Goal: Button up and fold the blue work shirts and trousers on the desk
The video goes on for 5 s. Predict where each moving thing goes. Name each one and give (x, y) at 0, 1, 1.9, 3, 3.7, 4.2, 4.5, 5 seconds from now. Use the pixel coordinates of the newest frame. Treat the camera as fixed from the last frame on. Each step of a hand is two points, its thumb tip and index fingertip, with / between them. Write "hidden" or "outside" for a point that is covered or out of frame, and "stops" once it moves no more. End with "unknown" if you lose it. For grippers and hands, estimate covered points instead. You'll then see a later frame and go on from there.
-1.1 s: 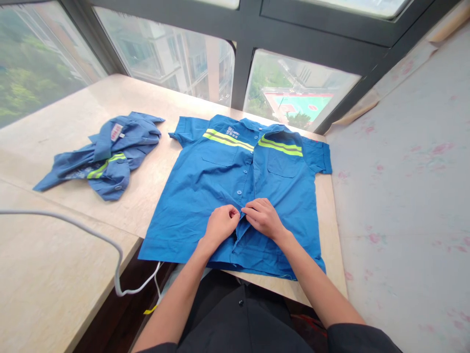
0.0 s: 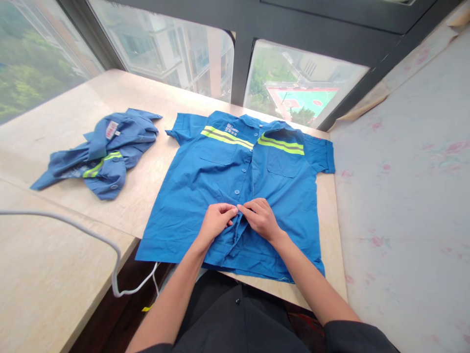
left hand: (239, 210)/(239, 212) (240, 217)/(240, 213) (245, 222)/(241, 214) (235, 215)/(240, 213) (237, 217)/(241, 215) (237, 215)/(236, 220) (233, 219)/(233, 219) (229, 236)/(230, 221)
right hand: (245, 211)/(235, 208) (244, 211)/(238, 212) (244, 211)/(238, 213) (243, 210)/(242, 208) (241, 215)/(241, 219) (244, 214)/(245, 220) (242, 213)/(242, 217) (253, 207)/(253, 195)

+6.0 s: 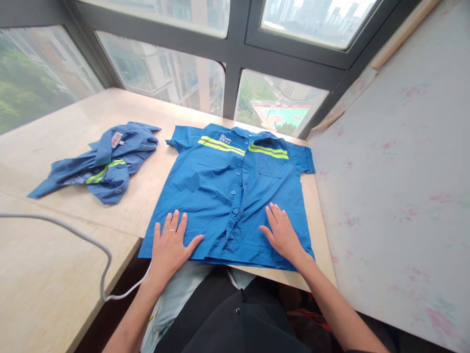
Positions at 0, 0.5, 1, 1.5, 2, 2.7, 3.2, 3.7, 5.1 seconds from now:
left hand: (200, 235)/(186, 214) (202, 258)/(211, 247) (189, 257)/(197, 257) (165, 258)/(183, 245) (157, 256)/(169, 233) (190, 223)/(200, 208) (224, 195)/(224, 191) (222, 188)/(226, 186) (231, 196)/(228, 182)
right hand: (261, 227)/(265, 207) (250, 262)/(243, 252) (262, 261)/(252, 259) (268, 270)/(261, 257) (282, 269)/(281, 247) (279, 252)/(277, 240) (242, 205)/(238, 197) (242, 142)/(242, 135) (236, 150)/(225, 146)

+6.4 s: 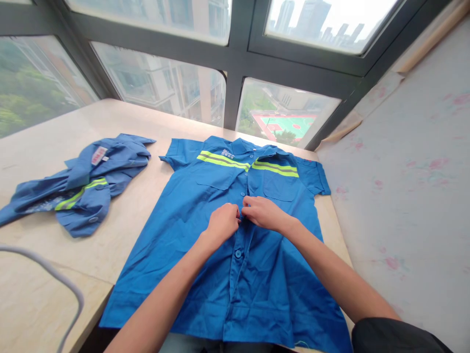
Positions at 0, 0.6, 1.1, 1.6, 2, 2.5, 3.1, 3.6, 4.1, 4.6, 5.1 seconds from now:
left hand: (236, 218)/(238, 219) (243, 212)/(243, 211) (243, 213)/(241, 210) (244, 210)/(236, 208) (243, 211)/(239, 208) (247, 220)/(243, 206) (241, 219)/(244, 212) stops

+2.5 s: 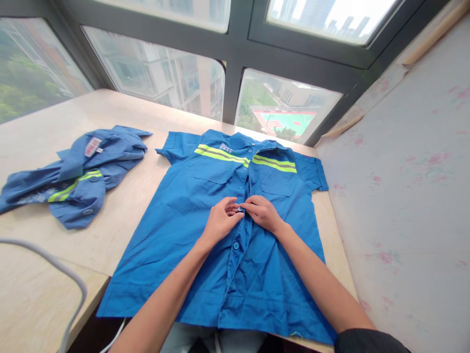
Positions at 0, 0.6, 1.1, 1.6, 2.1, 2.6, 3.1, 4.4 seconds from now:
blue short-sleeved work shirt with yellow stripes: (241, 213) (241, 213) (242, 213) (241, 213) (242, 213) (241, 213) (242, 214) (236, 241)
left hand: (243, 214)/(240, 200) (238, 213)/(241, 207) (237, 213)/(241, 209) (240, 213)/(241, 208) (237, 214)/(241, 208) (237, 212)/(239, 208) (235, 211)/(239, 206) (236, 228)/(226, 206)
right hand: (246, 207)/(238, 207) (243, 209)/(239, 209) (243, 208)/(239, 209) (243, 208)/(239, 209) (245, 207)/(239, 209) (247, 206)/(239, 208) (243, 210)/(245, 212) (240, 207)/(246, 186)

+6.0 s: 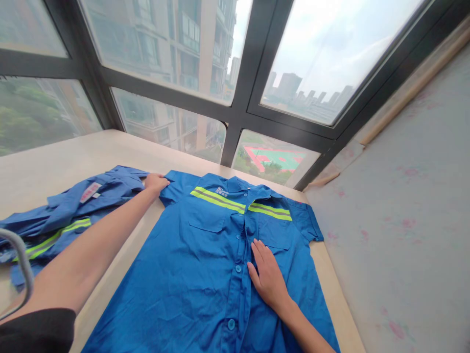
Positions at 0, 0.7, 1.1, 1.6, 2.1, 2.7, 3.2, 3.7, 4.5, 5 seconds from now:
left hand: (171, 182)/(167, 180) (238, 227)/(238, 223) (242, 240)/(238, 232) (235, 235)/(241, 229) (236, 237)/(242, 231) (238, 237)/(240, 228) (242, 234)/(239, 227) (244, 234)/(239, 228) (245, 245)/(241, 228) (236, 242)/(240, 231)
right hand: (249, 263)/(249, 242) (251, 263)/(248, 252) (254, 255)/(251, 254) (245, 235)/(235, 233) (248, 235)/(243, 236) (247, 238)/(237, 237) stops

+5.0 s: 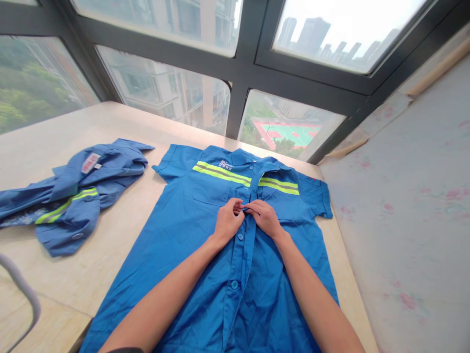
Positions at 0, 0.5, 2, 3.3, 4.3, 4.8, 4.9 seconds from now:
left hand: (240, 214)/(244, 203) (240, 214)/(246, 211) (240, 210)/(243, 210) (238, 209)/(241, 210) (239, 209)/(243, 207) (246, 221)/(245, 204) (245, 223)/(243, 205)
right hand: (249, 208)/(242, 208) (250, 209)/(242, 211) (249, 208)/(247, 209) (246, 209)/(241, 208) (250, 204)/(250, 190) stops

